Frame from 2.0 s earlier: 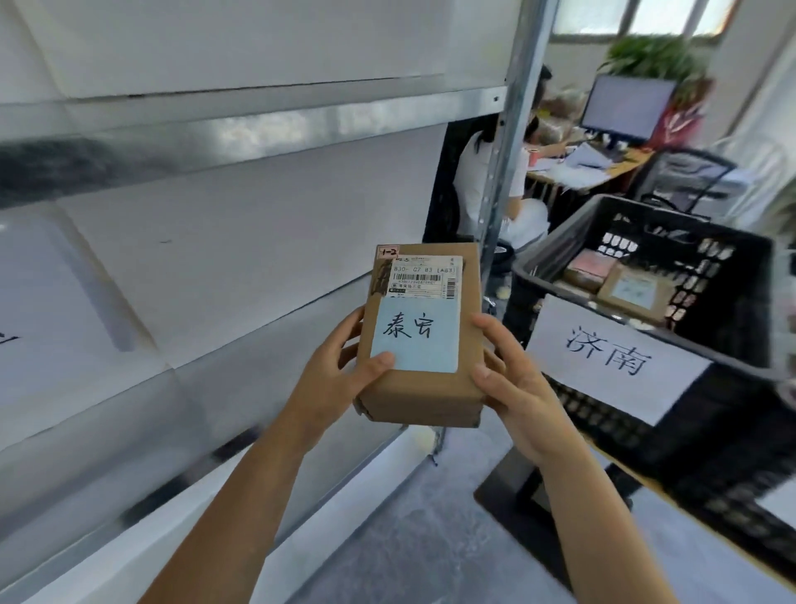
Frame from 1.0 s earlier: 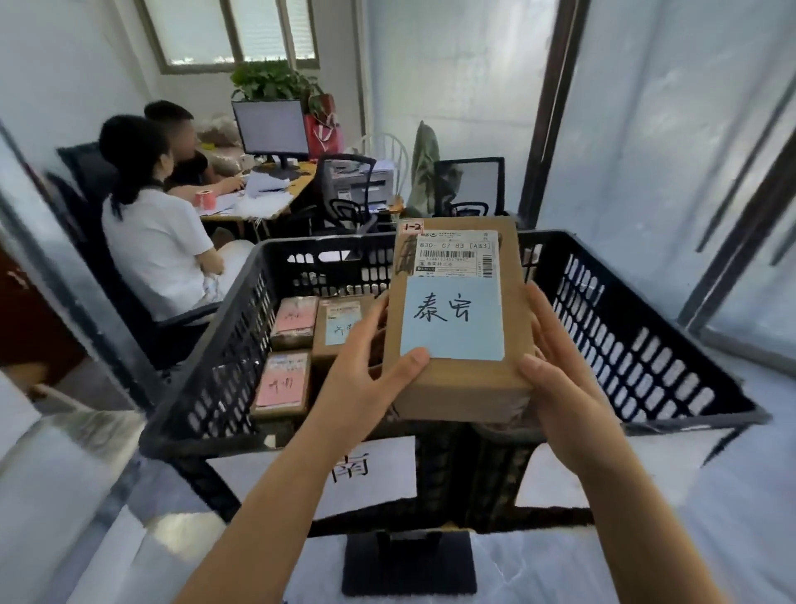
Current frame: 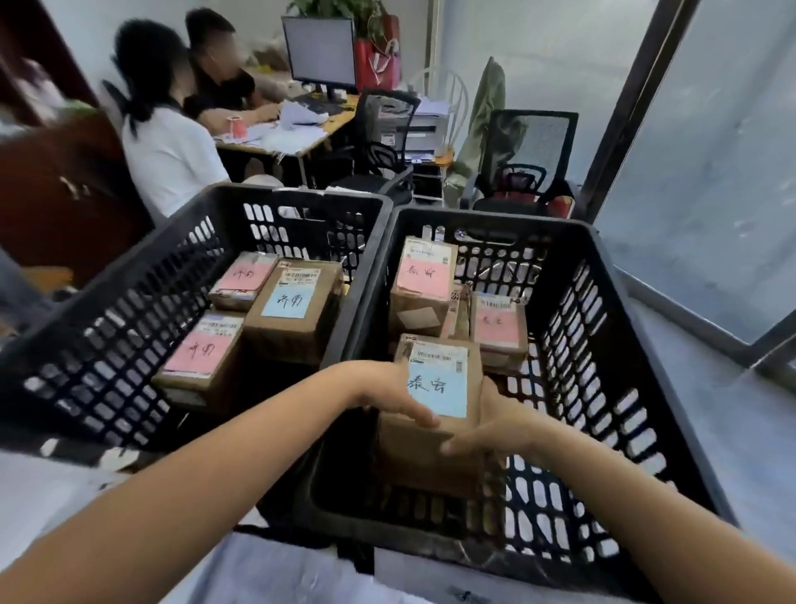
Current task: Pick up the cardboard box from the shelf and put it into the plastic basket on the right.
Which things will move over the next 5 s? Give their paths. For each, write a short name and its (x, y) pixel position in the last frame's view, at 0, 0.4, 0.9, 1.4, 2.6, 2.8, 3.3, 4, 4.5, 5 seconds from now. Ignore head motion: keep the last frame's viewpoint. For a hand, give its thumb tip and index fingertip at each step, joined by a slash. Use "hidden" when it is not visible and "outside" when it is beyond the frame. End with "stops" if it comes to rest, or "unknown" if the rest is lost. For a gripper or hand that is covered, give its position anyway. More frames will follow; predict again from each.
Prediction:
small cardboard box with blue note: (434, 408) (422, 405) (419, 414) (416, 416) (398, 463) (398, 463) hidden hidden hidden hidden
left hand: (437, 423)/(438, 378) (397, 438)/(396, 363) (396, 475)/(404, 396) (401, 476)/(413, 411) (309, 369)/(276, 305) (66, 515)/(7, 438) unknown
right hand: (439, 448)/(449, 375) (429, 463)/(455, 395) (430, 469)/(465, 385) (436, 470)/(459, 384) (327, 418)/(329, 313) (93, 562)/(107, 405) unknown

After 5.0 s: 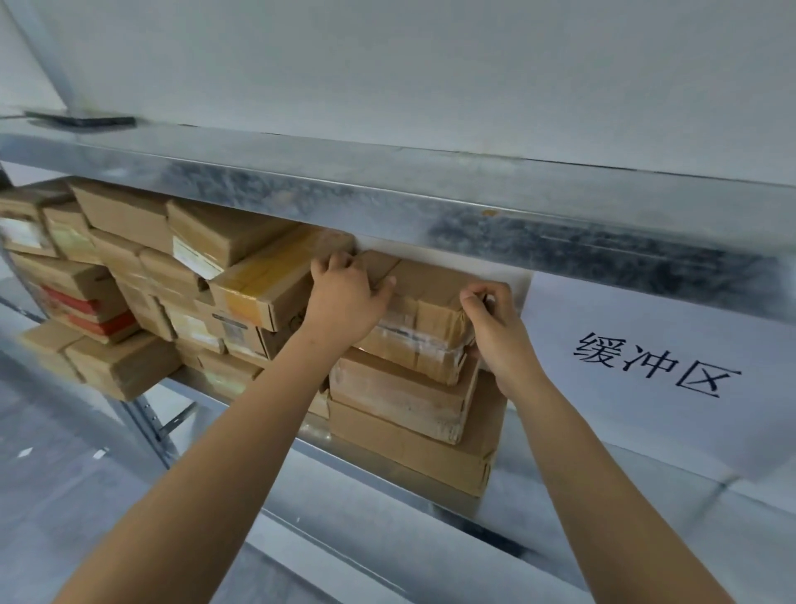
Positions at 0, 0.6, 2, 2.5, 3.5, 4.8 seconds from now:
small cardboard box with pink note: (414, 314) (458, 321) (468, 419) (468, 431) outside hidden
left hand: (392, 271)/(365, 269) (412, 291)/(380, 252) (396, 410)/(393, 360) (376, 386)/(370, 409) outside unknown
right hand: (461, 287)/(463, 285) (511, 326)/(547, 324) (587, 505)/(593, 463) (551, 491)/(600, 445) outside unknown

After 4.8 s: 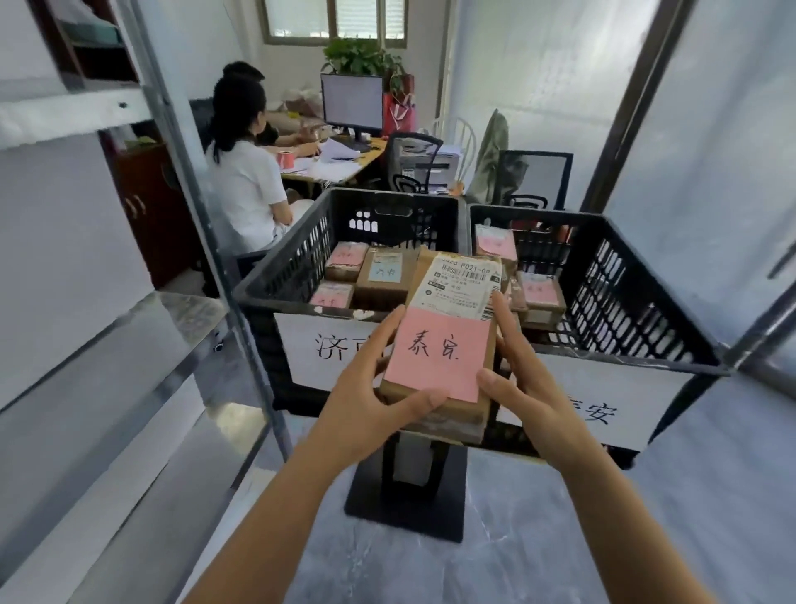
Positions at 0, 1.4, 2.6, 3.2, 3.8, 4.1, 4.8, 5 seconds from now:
small cardboard box with pink note: (445, 342) (573, 327) (557, 349) (551, 346) (552, 349) (552, 349) hidden hidden
left hand: (448, 396)/(406, 298) (566, 338)/(559, 323) (560, 360)/(541, 356) (528, 358)/(525, 352) (538, 304)/(521, 284) (535, 287)/(514, 262) (254, 471)/(178, 427) outside
right hand: (479, 374)/(491, 289) (576, 333)/(571, 309) (556, 362)/(558, 354) (559, 359)/(550, 345) (550, 322)/(543, 303) (545, 290)/(538, 264) (278, 471)/(247, 396) outside

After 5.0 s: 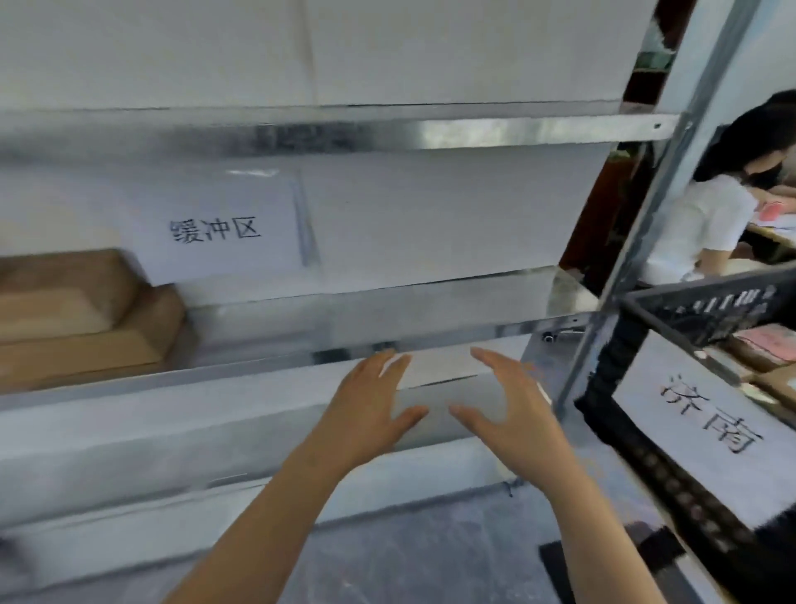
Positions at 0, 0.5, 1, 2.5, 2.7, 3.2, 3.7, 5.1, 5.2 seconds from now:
printed cardboard box with blue note: (65, 294) (65, 294) (65, 294) (29, 293) (7, 282) outside outside (613, 479) (667, 498)
left hand: (430, 399)/(412, 342) (178, 418)/(144, 377) (94, 328)/(74, 303) outside outside outside outside (579, 484)/(532, 400) (645, 491)/(593, 405)
right hand: (448, 397)/(466, 339) (186, 396)/(197, 344) (109, 311)/(109, 280) (61, 270)/(80, 243) (55, 262)/(78, 243) outside/(25, 276) outside/(57, 307) (712, 595)/(727, 596) outside

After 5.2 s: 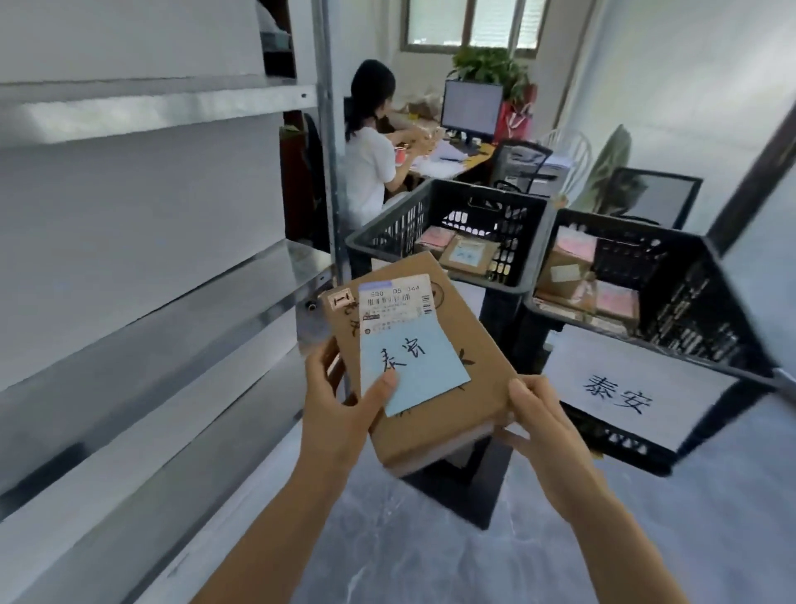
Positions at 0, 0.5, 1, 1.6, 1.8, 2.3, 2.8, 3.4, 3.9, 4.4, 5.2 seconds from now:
printed cardboard box with blue note: (417, 361) (556, 241) (635, 245) (609, 292) (589, 294) (574, 291) (575, 288) (571, 291) (571, 291) hidden hidden
left hand: (404, 366)/(349, 332) (526, 236)/(505, 200) (611, 235)/(596, 210) (604, 295)/(567, 266) (590, 320)/(559, 265) (560, 322)/(566, 281) (571, 322)/(569, 282) (580, 281)/(573, 253) (405, 297)/(376, 261) (0, 564)/outside outside
right hand: (494, 379)/(492, 387) (612, 260)/(609, 232) (679, 255)/(685, 241) (631, 286)/(637, 287) (600, 317)/(615, 300) (583, 327)/(600, 296) (592, 324)/(600, 295) (614, 291)/(628, 257) (420, 297)/(413, 246) (2, 584)/outside outside

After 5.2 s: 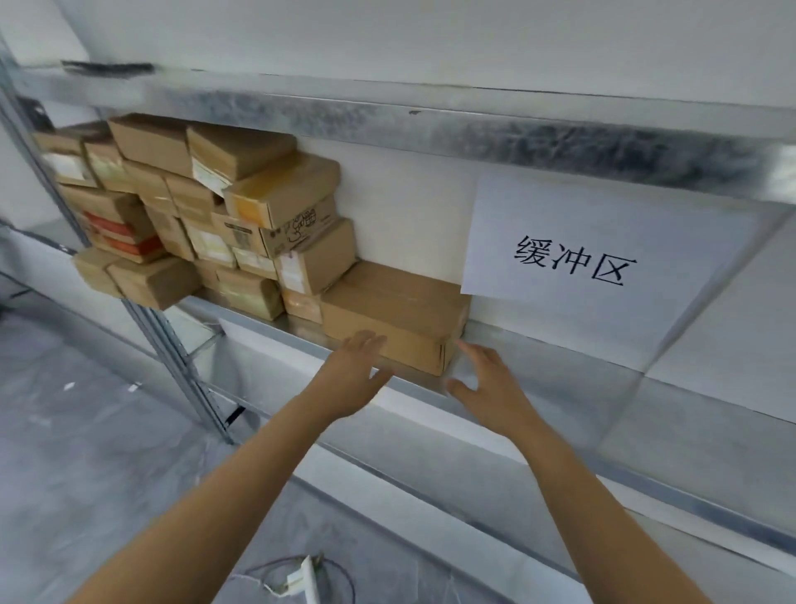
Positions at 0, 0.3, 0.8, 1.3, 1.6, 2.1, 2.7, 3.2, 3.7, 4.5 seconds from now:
long cardboard box with pink note: (396, 314) (397, 310) (398, 321) (398, 340) (402, 327) (415, 297) (412, 309) (431, 347) (585, 458) hidden
left hand: (393, 363)/(385, 334) (373, 305)/(363, 288) (379, 312)/(354, 283) (371, 327)/(342, 294) (366, 311)/(335, 285) (338, 251)/(342, 257) (344, 300)/(341, 249) (361, 287)/(345, 290) (510, 416)/(489, 310) unknown
right hand: (441, 378)/(453, 337) (433, 334)/(438, 314) (435, 339)/(444, 330) (443, 358)/(473, 335) (447, 342)/(486, 320) (524, 299)/(514, 311) (526, 321)/(515, 323) (552, 401)/(544, 416) outside unknown

